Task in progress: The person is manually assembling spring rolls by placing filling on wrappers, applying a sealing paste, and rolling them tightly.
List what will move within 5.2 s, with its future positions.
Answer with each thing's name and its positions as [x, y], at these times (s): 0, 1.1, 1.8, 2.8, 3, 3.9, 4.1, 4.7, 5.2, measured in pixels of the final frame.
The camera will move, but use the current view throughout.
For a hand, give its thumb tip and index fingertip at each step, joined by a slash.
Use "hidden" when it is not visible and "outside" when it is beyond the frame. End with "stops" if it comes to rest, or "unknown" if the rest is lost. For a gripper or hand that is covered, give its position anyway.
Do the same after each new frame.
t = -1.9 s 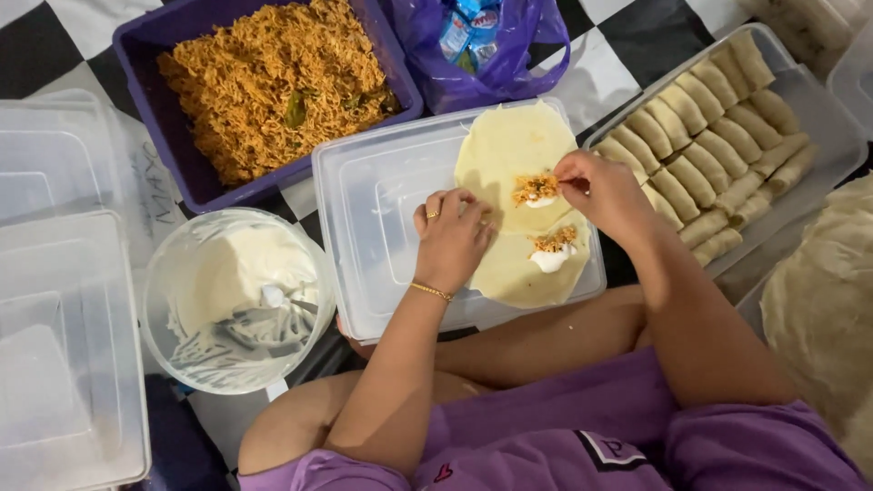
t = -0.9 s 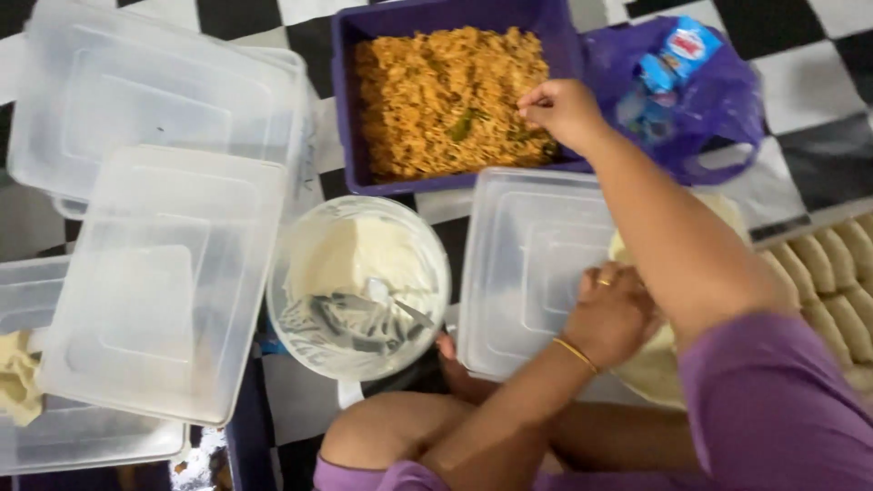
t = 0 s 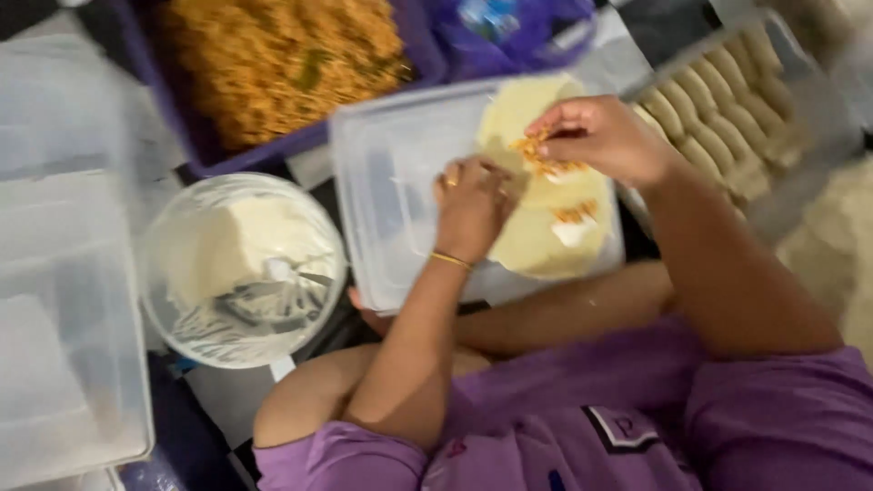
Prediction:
spring roll wrapper with filling: [529, 123] [529, 123] [539, 130] [562, 125] [568, 120] [556, 116] [549, 115] [550, 123] [546, 109]
pinch of orange noodle filling: [533, 146] [566, 230] stops
left hand: [511, 194]/[507, 179] [538, 229]/[551, 217] [521, 174]/[517, 164] [547, 174]/[550, 165] [580, 194]/[573, 157] [560, 187]/[546, 135] [545, 186]/[546, 148] [537, 165]/[532, 149] [529, 144]/[526, 124]
right hand: [550, 154]/[534, 136] [596, 227]/[585, 220] [579, 155]/[579, 145] [607, 163]/[598, 125] [610, 156]/[611, 150] [586, 162]/[589, 163] [580, 167]/[582, 160] [573, 155]/[563, 135] [571, 137]/[564, 116]

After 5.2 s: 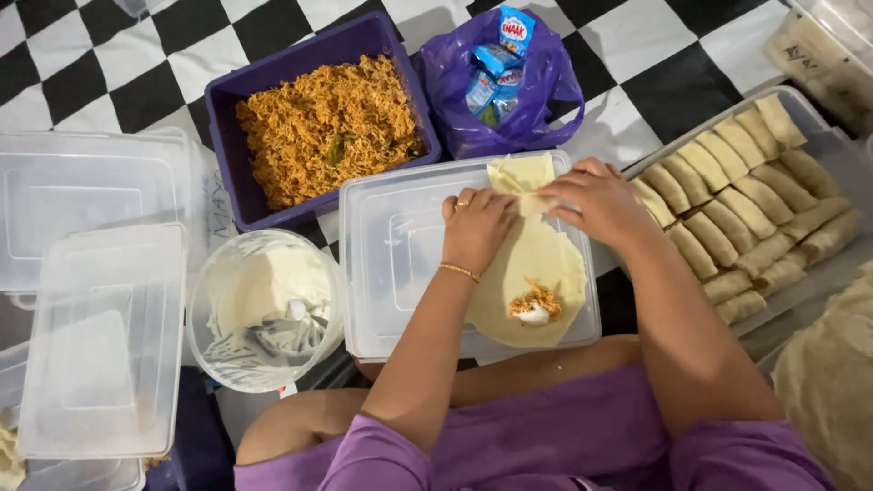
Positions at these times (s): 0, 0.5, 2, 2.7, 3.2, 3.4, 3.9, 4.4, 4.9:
spring roll wrapper with filling: [525, 190] [527, 191] [531, 216] [518, 221] [612, 174] [704, 166] [616, 210] [610, 217] [610, 217]
spring roll wrapper with filling: [528, 289] [528, 289] [528, 289] [528, 289] [528, 289] [528, 289] [528, 289] [516, 269] [511, 265]
left hand: [513, 220]/[511, 201] [515, 216]/[516, 187] [521, 211]/[528, 182] [443, 225]/[506, 194] [527, 236]/[523, 202] [495, 268]/[499, 242] [484, 288]/[480, 279] [505, 334]/[498, 324] [501, 290]/[488, 291]
right hand: [551, 215]/[544, 196] [539, 210]/[529, 186] [532, 200]/[525, 175] [499, 260]/[517, 186] [597, 194]/[600, 171] [685, 189]/[703, 180] [613, 225]/[622, 206] [570, 315]/[567, 304] [557, 279]/[551, 275]

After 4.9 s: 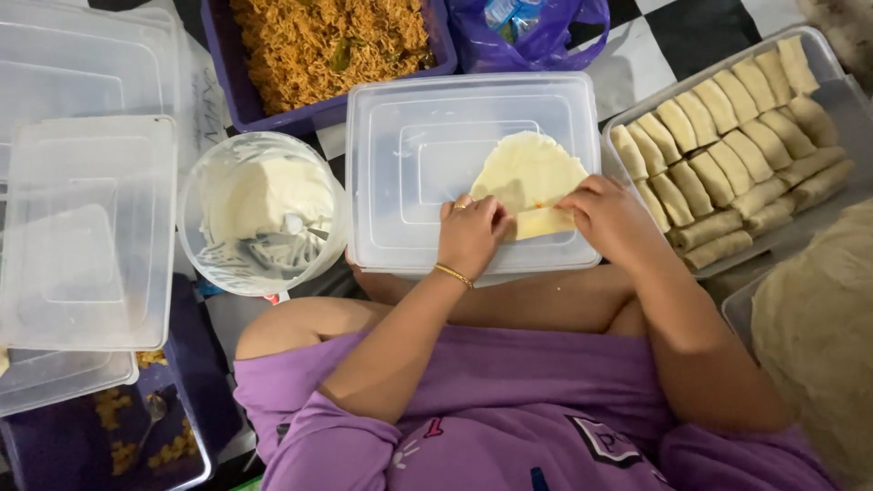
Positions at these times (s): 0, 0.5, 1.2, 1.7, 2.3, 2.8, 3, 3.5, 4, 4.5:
spring roll wrapper with filling: [529, 191] [533, 185] [548, 183] [536, 182] [534, 182] [535, 171] [538, 167] [539, 154] [548, 141] [560, 163]
left hand: [513, 219]/[499, 220] [489, 248]/[479, 236] [557, 263]/[561, 218] [531, 237]/[521, 206] [530, 227]/[524, 209] [518, 211]/[512, 191] [516, 181]/[512, 163] [514, 163]/[510, 152] [521, 157]/[525, 134] [473, 137]/[546, 140]
right hand: [572, 211]/[566, 207] [543, 230]/[527, 220] [598, 223]/[603, 216] [558, 217]/[561, 221] [554, 231]/[550, 204] [557, 200]/[550, 184] [554, 167]/[546, 166] [562, 160]/[560, 150] [567, 160]/[556, 134] [537, 221]/[557, 128]

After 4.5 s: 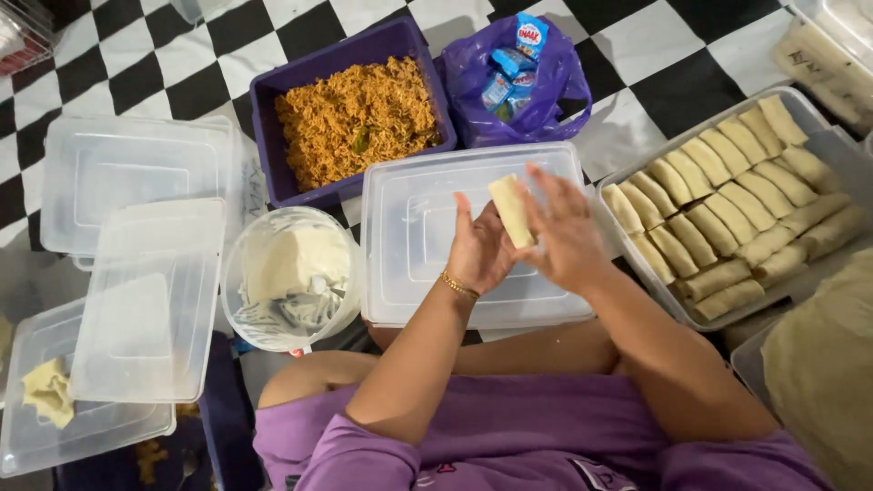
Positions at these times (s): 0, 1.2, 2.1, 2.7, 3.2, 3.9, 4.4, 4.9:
spring roll wrapper with filling: [511, 211] [632, 199] stops
left hand: [451, 195]/[515, 194] [403, 238]/[398, 226] [395, 256]/[396, 246] [404, 256]/[405, 246] [406, 254]/[407, 245] [413, 254]/[415, 246] [422, 252]/[423, 244] [431, 251]/[433, 242]
right hand: [506, 263]/[517, 184] [634, 193]/[659, 177] outside outside outside outside outside outside

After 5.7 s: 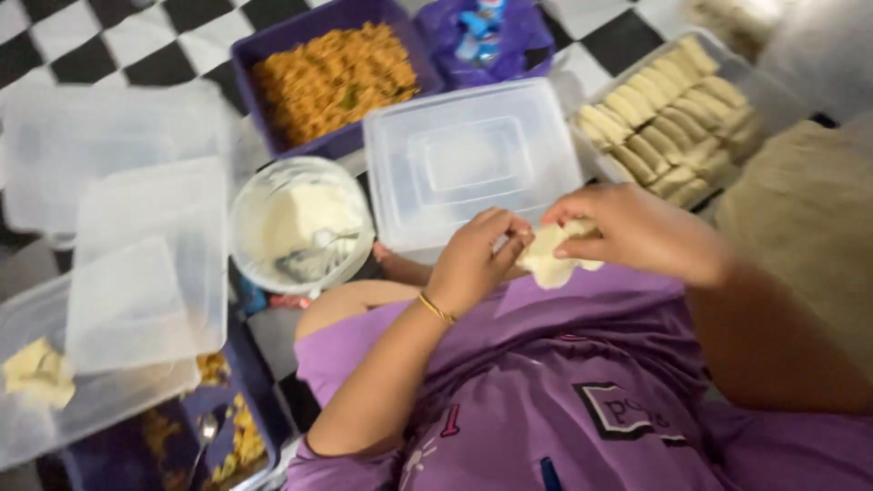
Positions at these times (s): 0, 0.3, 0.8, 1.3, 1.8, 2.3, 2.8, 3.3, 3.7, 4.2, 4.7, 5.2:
round spring roll wrapper: [557, 252] [495, 248] [440, 235] [398, 188] [399, 190] [401, 202] stops
round spring roll wrapper: hidden hidden hidden hidden hidden hidden hidden hidden hidden [795, 201] [802, 218] [816, 221]
left hand: [527, 242]/[526, 239] [464, 223]/[464, 227] [407, 197]/[410, 199] [403, 235]/[398, 228] [420, 266]/[413, 232] [390, 230]/[379, 227] [379, 232]/[368, 238] [362, 226]/[347, 220] [363, 226]/[350, 221] [362, 227]/[353, 224] [364, 227]/[358, 227] [366, 227]/[360, 229]
right hand: [565, 250]/[562, 233] [523, 238]/[513, 217] [462, 215]/[456, 192] [429, 203]/[432, 206] [428, 214]/[425, 210] [449, 244]/[434, 230] [631, 143]/[638, 123] [779, 217]/[779, 198] [799, 219]/[799, 203] [831, 199]/[837, 197] [840, 233]/[837, 222] [848, 213]/[855, 202]

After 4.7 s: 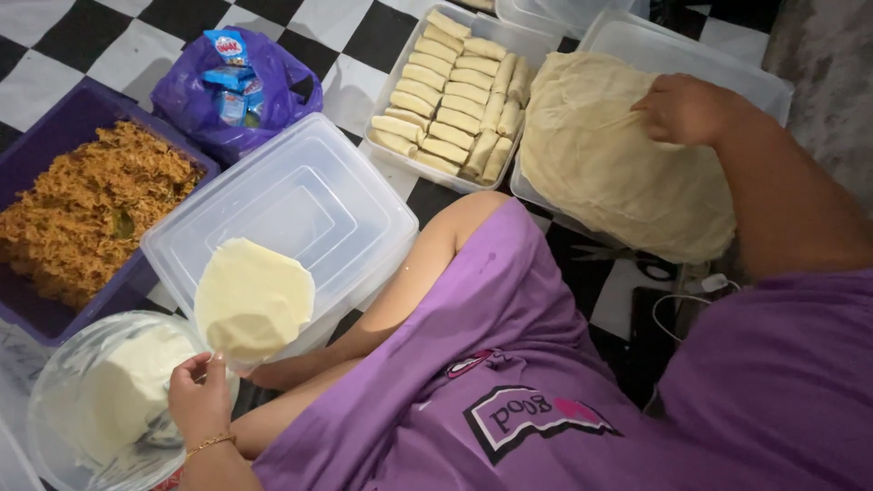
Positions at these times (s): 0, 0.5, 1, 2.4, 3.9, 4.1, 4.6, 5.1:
round spring roll wrapper: [621, 125] [631, 126] [640, 124] [609, 164] [322, 205] [309, 191] [351, 226] [351, 226]
left hand: [216, 360]/[211, 361] [220, 357]/[215, 360] [223, 357]/[218, 360] [219, 348]/[215, 351] [270, 229]/[275, 232] [295, 234]/[301, 239] [352, 329]/[340, 297] [259, 337]/[251, 320]
right hand: [654, 127]/[647, 116] [650, 109]/[651, 95] [659, 105]/[653, 97] [618, 201]/[617, 191] [337, 197]/[339, 190] [346, 205]/[345, 199] [432, 190]/[426, 177] [576, 143]/[600, 110]

